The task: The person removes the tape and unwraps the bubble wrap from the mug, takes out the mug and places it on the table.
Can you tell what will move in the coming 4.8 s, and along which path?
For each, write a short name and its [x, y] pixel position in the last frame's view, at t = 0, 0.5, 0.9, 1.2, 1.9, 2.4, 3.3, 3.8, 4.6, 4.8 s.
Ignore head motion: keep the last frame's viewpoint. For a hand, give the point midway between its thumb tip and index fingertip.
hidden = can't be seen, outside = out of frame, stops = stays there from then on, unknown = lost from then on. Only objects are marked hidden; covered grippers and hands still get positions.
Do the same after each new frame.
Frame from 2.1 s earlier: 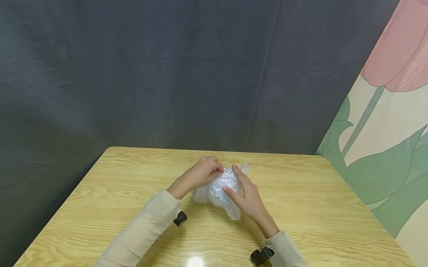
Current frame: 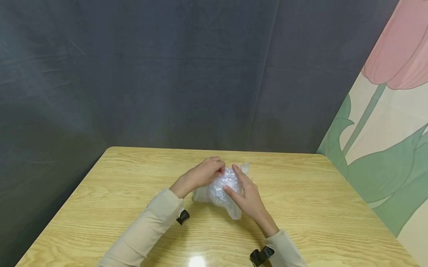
left hand: [227, 174] [224, 172] [223, 174] [222, 175] [216, 183] stops

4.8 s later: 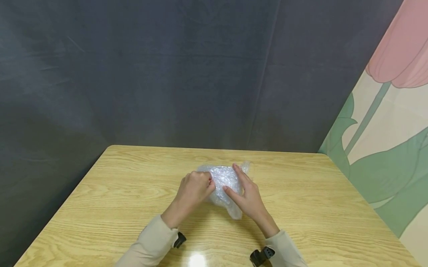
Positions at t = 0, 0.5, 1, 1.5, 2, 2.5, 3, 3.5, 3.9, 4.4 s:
left hand: [213, 185] [217, 182] [217, 180] [218, 180] [214, 180] [215, 180] [219, 180] [221, 178] stops

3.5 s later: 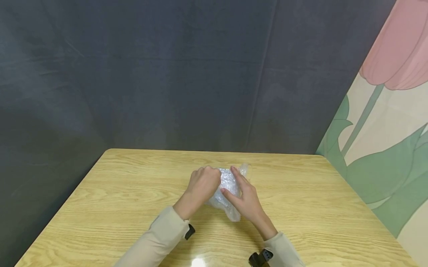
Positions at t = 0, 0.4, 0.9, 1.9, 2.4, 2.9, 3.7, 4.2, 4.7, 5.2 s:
left hand: [220, 179] [220, 178] [220, 178] [220, 173] [218, 175] [217, 175] [215, 177] [212, 178] [212, 178] [210, 184]

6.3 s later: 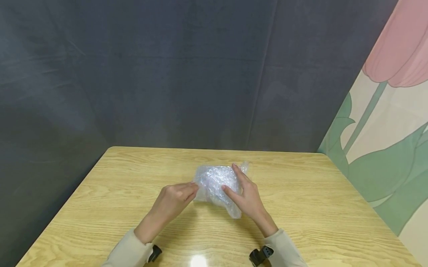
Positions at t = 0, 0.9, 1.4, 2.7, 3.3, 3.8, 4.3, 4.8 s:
strip of clear tape: [201, 188] [197, 194] [194, 198] [186, 209] [184, 208] stops
left hand: [201, 189] [196, 197] [192, 205] [184, 217] [183, 215] [178, 216] [179, 214] [176, 212]

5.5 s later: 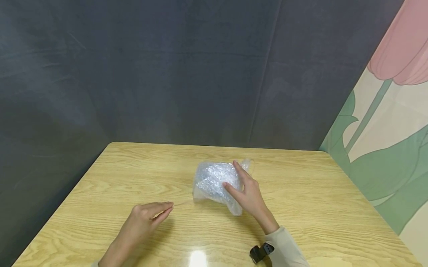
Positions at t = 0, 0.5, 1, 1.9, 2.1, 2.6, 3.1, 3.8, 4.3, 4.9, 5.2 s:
strip of clear tape: [183, 202] [192, 216] [192, 216] [192, 216] [192, 216] [192, 216] hidden hidden hidden hidden hidden
left hand: [176, 209] [174, 209] [173, 205] [181, 181] [184, 175] [196, 165] [206, 173] [210, 177] stops

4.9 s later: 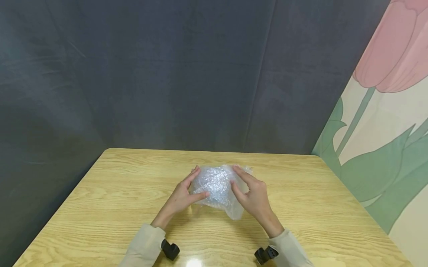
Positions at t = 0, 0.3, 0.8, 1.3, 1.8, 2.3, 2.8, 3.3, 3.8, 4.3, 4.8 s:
clear bubble wrap sheet: [219, 188] [221, 189] [223, 190] [227, 191] [230, 192] [233, 193] [235, 193] stops
right hand: [238, 175] [244, 174] [255, 175] [266, 175] [278, 177] [288, 187] [289, 195] [290, 203] [291, 209] [291, 209] [294, 202]

